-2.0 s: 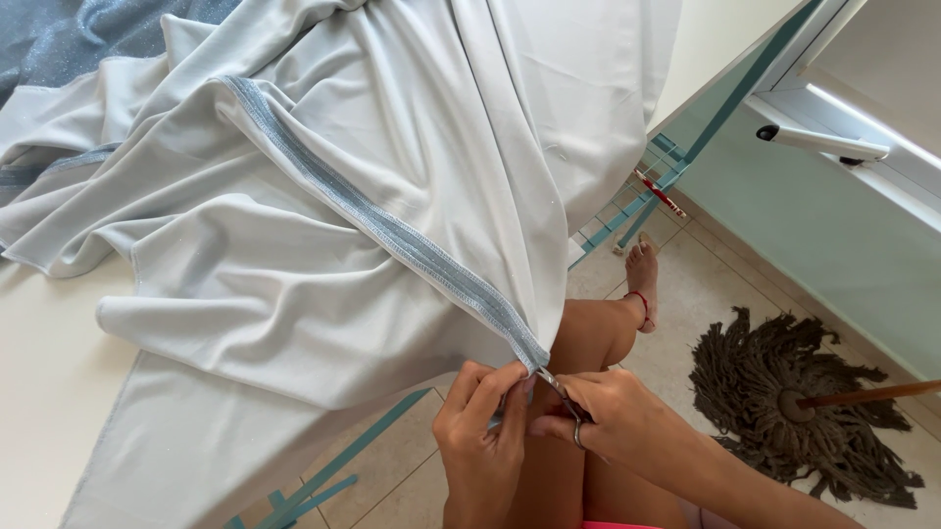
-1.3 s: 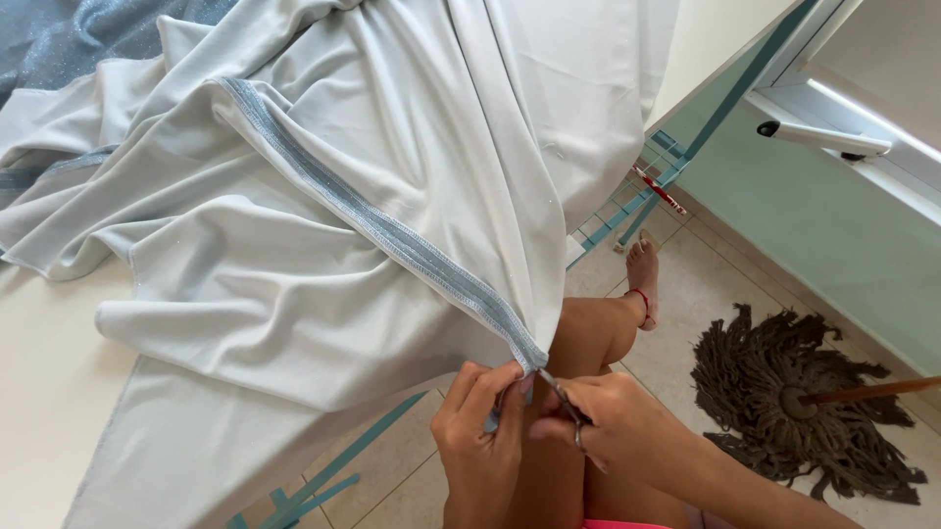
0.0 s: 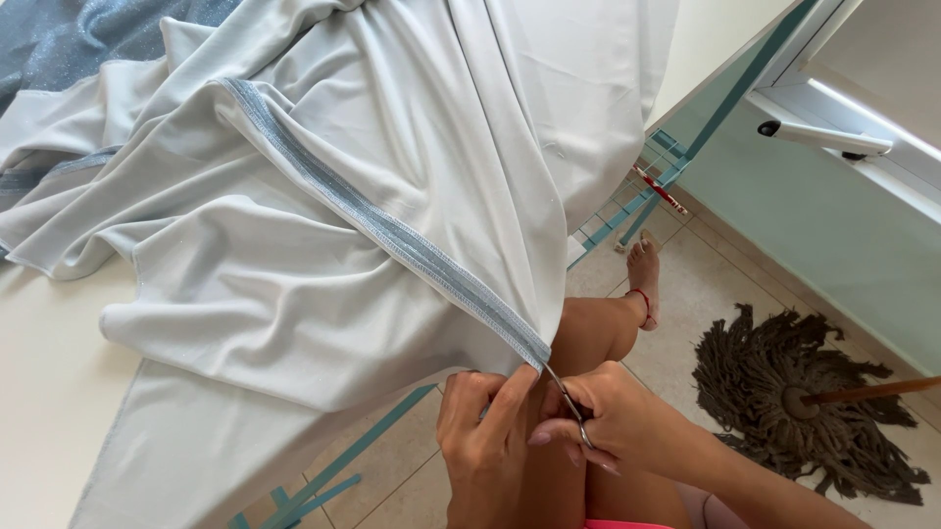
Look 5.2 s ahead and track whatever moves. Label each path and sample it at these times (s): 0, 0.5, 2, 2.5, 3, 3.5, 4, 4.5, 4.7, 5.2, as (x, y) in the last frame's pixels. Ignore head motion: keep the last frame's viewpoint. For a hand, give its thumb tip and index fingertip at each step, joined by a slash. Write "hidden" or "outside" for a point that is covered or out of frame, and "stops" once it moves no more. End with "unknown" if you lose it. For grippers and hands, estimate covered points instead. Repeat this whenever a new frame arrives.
small metal scissors: (570, 406) (572, 402) (603, 350) (589, 390) (587, 387) (589, 383) (586, 380) (589, 376) stops
left hand: (521, 372)/(536, 370) (534, 374)/(541, 372) (542, 352)/(539, 346) (544, 359)/(543, 353) (546, 358)/(545, 357) (548, 357)/(546, 358) (548, 357)/(546, 355) (544, 352)/(546, 353) (543, 351)/(545, 350) (552, 343)/(546, 320)
right hand: (530, 436)/(572, 448) (528, 435)/(574, 446) (558, 338)/(557, 344) (555, 429)/(585, 410) (554, 416)/(571, 401) (555, 407)/(572, 395) (548, 409)/(588, 402) (549, 405)/(594, 397) (561, 414)/(603, 399) (563, 399)/(565, 370)

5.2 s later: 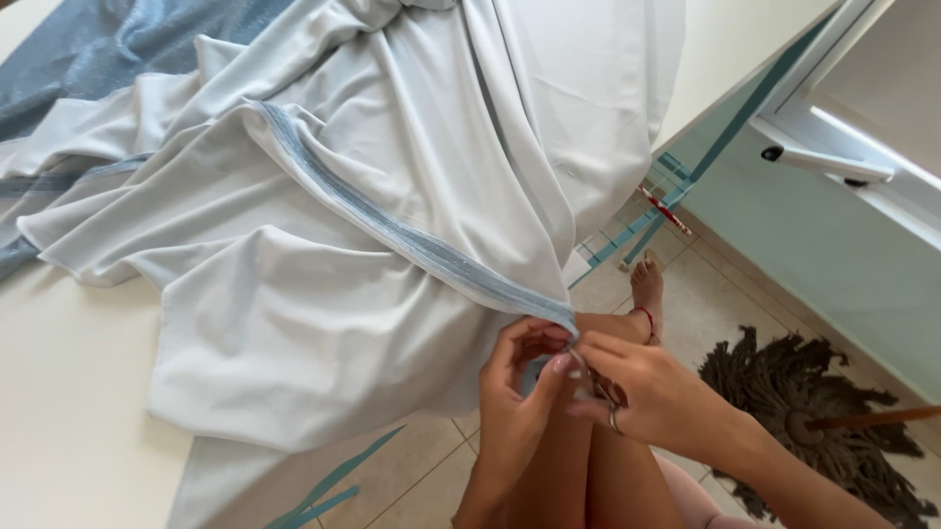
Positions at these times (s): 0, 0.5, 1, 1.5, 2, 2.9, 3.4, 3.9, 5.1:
pale grey and glittery blue garment: (357, 206) (361, 210) (350, 240) (340, 215) (345, 246) (339, 209) stops
small metal scissors: (597, 385) (583, 343) (593, 386) (575, 388) (612, 424) (563, 430) (558, 416) (557, 411) (622, 377)
left hand: (557, 350)/(551, 328) (354, 351)/(306, 291) (185, 323)/(165, 251) (503, 393)/(462, 387) (520, 388)/(514, 382) (526, 382)/(529, 379) (520, 387)/(525, 380) (521, 389)/(525, 381) (538, 373)/(540, 369)
right hand: (566, 407)/(569, 379) (543, 340)/(553, 319) (541, 383)/(544, 370) (526, 388)/(527, 377) (559, 406)/(567, 375) (529, 467)/(557, 436) (525, 427)/(554, 414) (532, 414)/(549, 407) (566, 370)/(576, 349)

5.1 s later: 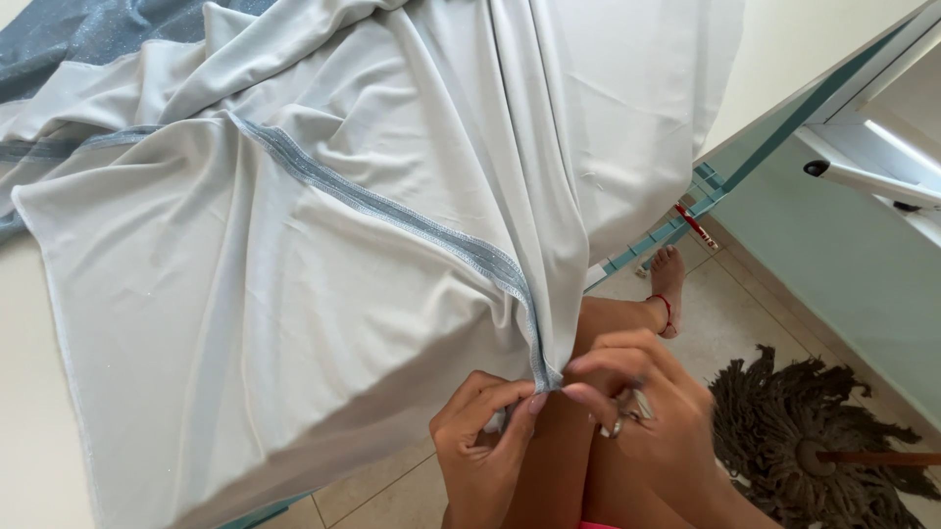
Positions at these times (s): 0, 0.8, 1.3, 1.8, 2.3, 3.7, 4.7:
small metal scissors: (629, 407) (572, 423) (572, 423) (573, 422) (610, 400) (575, 420) (576, 416)
right hand: (569, 392)/(581, 371) (539, 422)/(556, 417) (540, 425)/(554, 414) (541, 421)/(559, 419) (550, 390)/(556, 374) (539, 438)/(551, 419) (536, 434)/(544, 406)

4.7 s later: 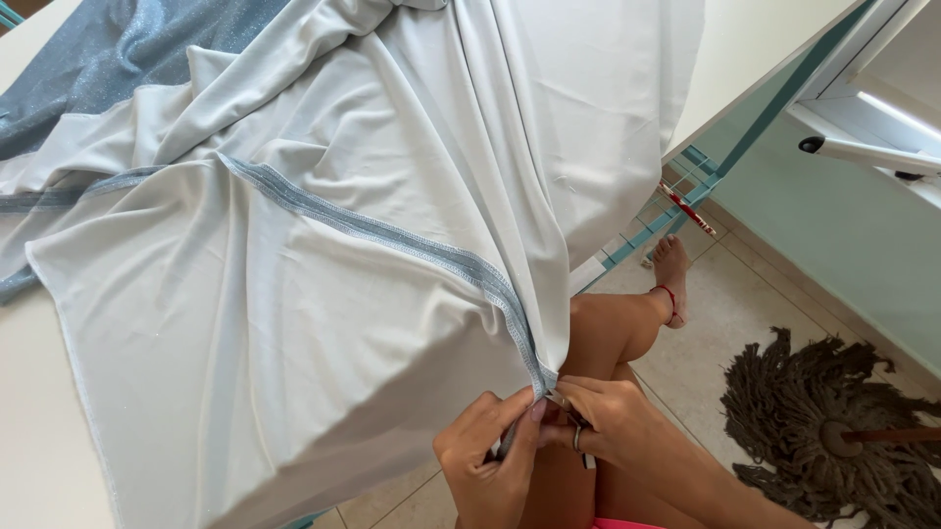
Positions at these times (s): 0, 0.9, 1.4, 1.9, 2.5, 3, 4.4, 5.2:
small metal scissors: (573, 416) (583, 420) (584, 430) (574, 436) (589, 435) (585, 426) (589, 424) (607, 371)
left hand: (538, 402)/(540, 391) (543, 396)/(548, 391) (554, 402)/(550, 393) (553, 410)/(547, 396) (553, 414)/(552, 394) (559, 406)/(554, 394) (549, 404)/(553, 392) (537, 395)/(544, 390)
right hand: (535, 437)/(542, 408) (548, 426)/(582, 433) (545, 443)/(594, 446) (536, 454)/(583, 452) (547, 455)/(601, 464) (546, 487)/(584, 463) (551, 469)/(566, 466) (557, 377)/(558, 352)

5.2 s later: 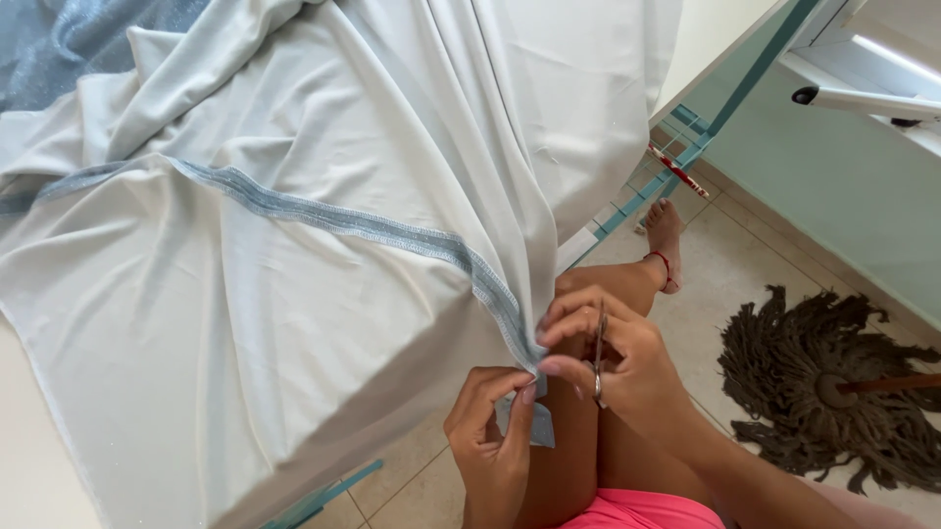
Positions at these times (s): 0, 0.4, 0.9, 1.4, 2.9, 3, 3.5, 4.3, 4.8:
pale grey and glittery blue garment: (291, 212) (297, 213) (306, 211) (326, 205) stops
small metal scissors: (598, 357) (626, 356) (661, 358) (698, 346) (654, 393) (651, 391) (642, 386) (634, 385) (632, 382)
left hand: (527, 385)/(535, 379) (557, 373)/(552, 367) (578, 343)/(566, 344) (613, 353)/(607, 354) (603, 352)/(606, 353) (602, 352)/(605, 352) (597, 356)/(602, 356) stops
right hand: (547, 366)/(547, 340) (574, 347)/(573, 346) (602, 345)/(597, 334) (642, 329)/(637, 326) (622, 441)/(654, 420) (620, 440)/(652, 421) (605, 431)/(636, 408) (597, 428)/(628, 400) (597, 420)/(628, 399)

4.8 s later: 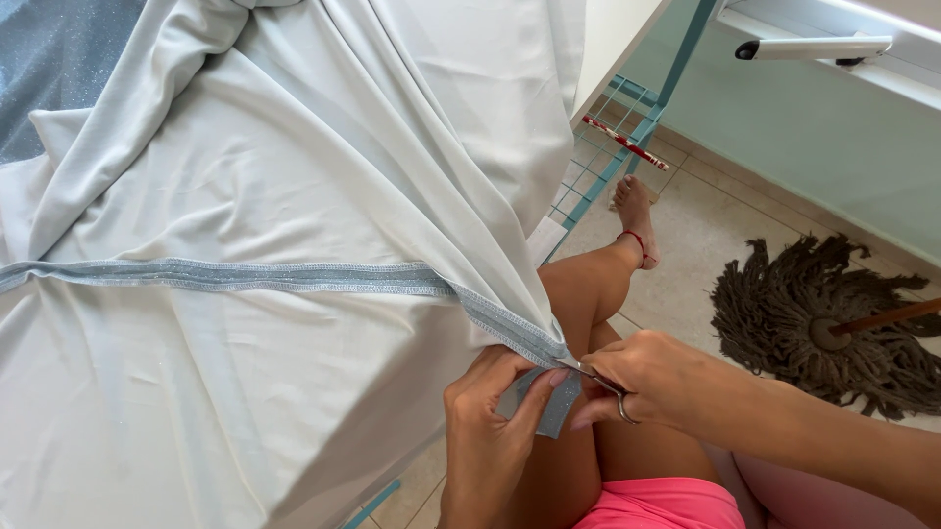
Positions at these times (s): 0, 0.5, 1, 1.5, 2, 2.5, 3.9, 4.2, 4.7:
small metal scissors: (604, 384) (602, 382) (644, 342) (623, 337) (638, 338) (612, 376) (599, 373) stops
left hand: (560, 368)/(555, 369) (561, 368)/(558, 367) (551, 368)/(549, 371) (558, 363)/(557, 360) (562, 347)/(559, 350) (560, 353)/(562, 350) stops
right hand: (575, 429)/(603, 402) (572, 432)/(601, 401) (582, 375)/(566, 329) (567, 335)/(571, 337) (609, 353)/(615, 351) (579, 426)/(616, 401) (567, 428)/(606, 391) (569, 426)/(607, 391) (568, 417)/(609, 392)

